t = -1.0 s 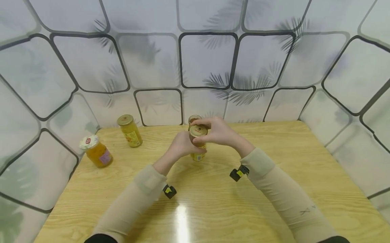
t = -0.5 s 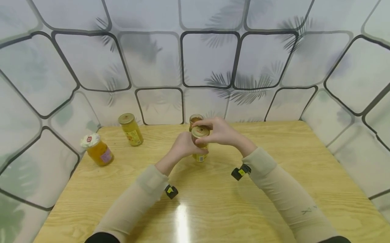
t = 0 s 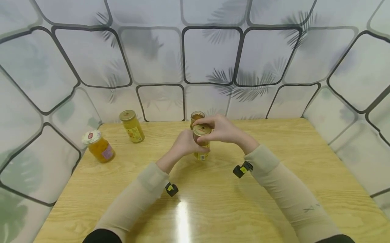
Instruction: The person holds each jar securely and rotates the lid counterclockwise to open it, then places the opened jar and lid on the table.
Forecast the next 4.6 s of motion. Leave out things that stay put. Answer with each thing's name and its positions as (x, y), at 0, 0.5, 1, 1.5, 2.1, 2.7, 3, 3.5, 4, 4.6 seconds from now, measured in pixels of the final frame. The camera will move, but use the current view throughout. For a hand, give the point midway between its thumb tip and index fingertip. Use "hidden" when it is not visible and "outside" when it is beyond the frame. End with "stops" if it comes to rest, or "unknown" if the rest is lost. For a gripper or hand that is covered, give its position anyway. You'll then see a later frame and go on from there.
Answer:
small glass jar with yellow label: (201, 150) (202, 151) (203, 150) (203, 148) (203, 148) (203, 146) (202, 143) (200, 142) stops
small gold lid: (202, 130) (204, 131) (204, 131) (204, 130) (204, 129) (206, 126) (208, 125) (212, 125) (215, 125) (219, 129)
right hand: (195, 133) (197, 135) (198, 133) (204, 131) (204, 130) (207, 127) (209, 126) (212, 126) (215, 125) (219, 130)

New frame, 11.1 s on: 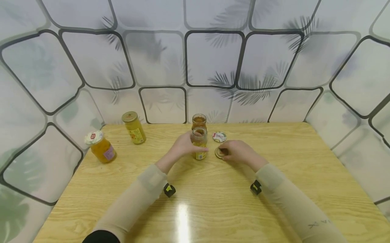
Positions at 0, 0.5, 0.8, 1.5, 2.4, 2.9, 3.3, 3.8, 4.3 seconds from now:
left hand: (203, 142) (194, 135) (182, 128) (159, 113) (135, 106) (131, 109) (131, 115) (134, 119) (136, 122)

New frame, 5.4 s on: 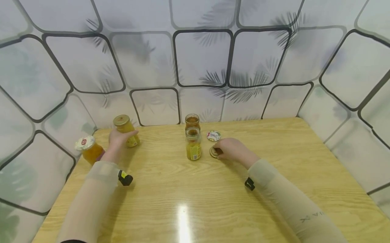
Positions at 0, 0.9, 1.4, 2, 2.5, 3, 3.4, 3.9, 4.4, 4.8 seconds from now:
tall glass jar of yellow fruit: (128, 134) (128, 135) (130, 134) (137, 130) (148, 134) (159, 138) (170, 142) (182, 147) (190, 153) (192, 155)
large gold lid with red logo: (121, 120) (121, 122) (124, 119) (130, 113) (143, 117) (155, 120) (167, 125) (180, 130) (189, 136) (192, 139)
left hand: (131, 129) (131, 132) (133, 131) (142, 128) (154, 131) (166, 136) (177, 141) (190, 147) (197, 154) (199, 156)
right hand: (217, 155) (218, 156) (218, 156) (218, 156) (218, 156) (218, 155) (219, 155) (218, 155) (216, 152) (215, 146)

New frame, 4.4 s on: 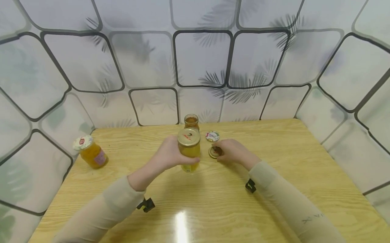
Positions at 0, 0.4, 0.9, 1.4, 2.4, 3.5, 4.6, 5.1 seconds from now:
tall glass jar of yellow fruit: (190, 153) (192, 155) (192, 157) (194, 159) (197, 162) (197, 164) (198, 165) (199, 168)
large gold lid with red logo: (188, 136) (191, 139) (192, 142) (194, 143) (197, 147) (198, 147) (199, 149) (199, 151)
left hand: (196, 154) (199, 156) (199, 157) (201, 160) (204, 162) stops
right hand: (215, 152) (214, 146) (211, 134) (207, 134) (193, 150) (191, 150) (194, 152) (194, 155)

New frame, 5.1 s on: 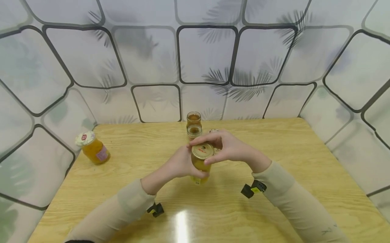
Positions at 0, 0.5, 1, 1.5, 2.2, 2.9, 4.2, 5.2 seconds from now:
tall glass jar of yellow fruit: (201, 167) (201, 166) (201, 166) (201, 165) (201, 164) (200, 163) (198, 161) (195, 159)
large gold lid with red logo: (202, 150) (202, 148) (202, 148) (203, 147) (202, 146) (203, 146) (213, 142) (220, 147)
right hand: (196, 154) (198, 149) (200, 149) (201, 148) (201, 146) (202, 145) (212, 143) (219, 147)

